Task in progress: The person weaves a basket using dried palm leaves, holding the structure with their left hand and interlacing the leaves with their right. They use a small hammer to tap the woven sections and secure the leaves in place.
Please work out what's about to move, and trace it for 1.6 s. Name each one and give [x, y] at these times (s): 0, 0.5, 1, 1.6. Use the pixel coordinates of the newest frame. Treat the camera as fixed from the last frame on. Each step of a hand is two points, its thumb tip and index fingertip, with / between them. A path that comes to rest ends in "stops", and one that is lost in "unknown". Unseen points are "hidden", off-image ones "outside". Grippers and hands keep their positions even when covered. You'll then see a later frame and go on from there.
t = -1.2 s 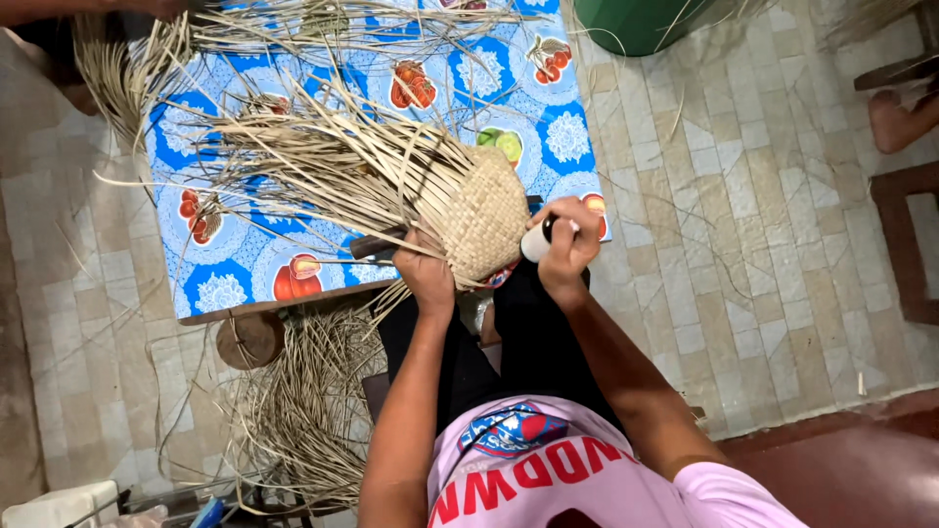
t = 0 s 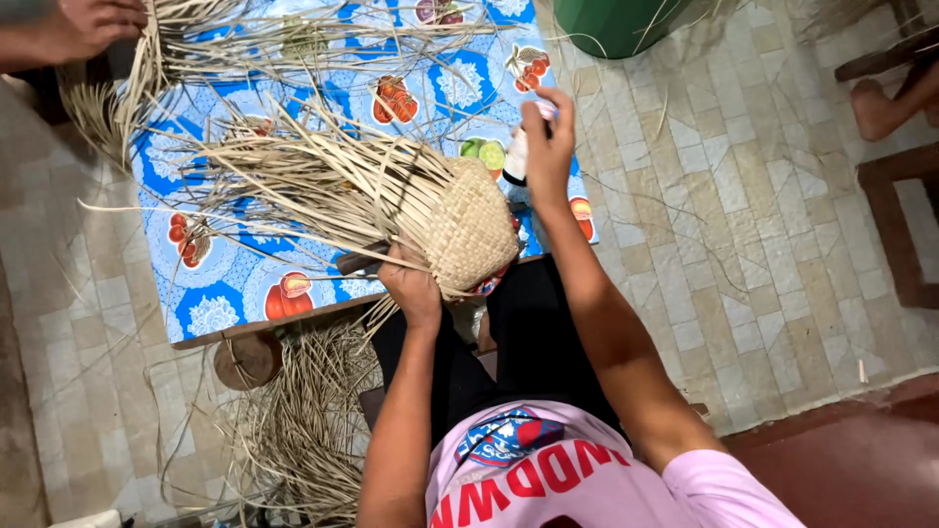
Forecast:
small white bottle-shaped tapping tool with black end: [525, 147] [543, 190] [517, 188] [505, 140]
left hand: [404, 235]/[425, 249] [406, 240]/[417, 233] [414, 249]/[424, 245] [418, 241]/[428, 272]
right hand: [529, 105]/[535, 93] [575, 160]/[560, 166] [531, 155]/[533, 142] [502, 93]/[501, 101]

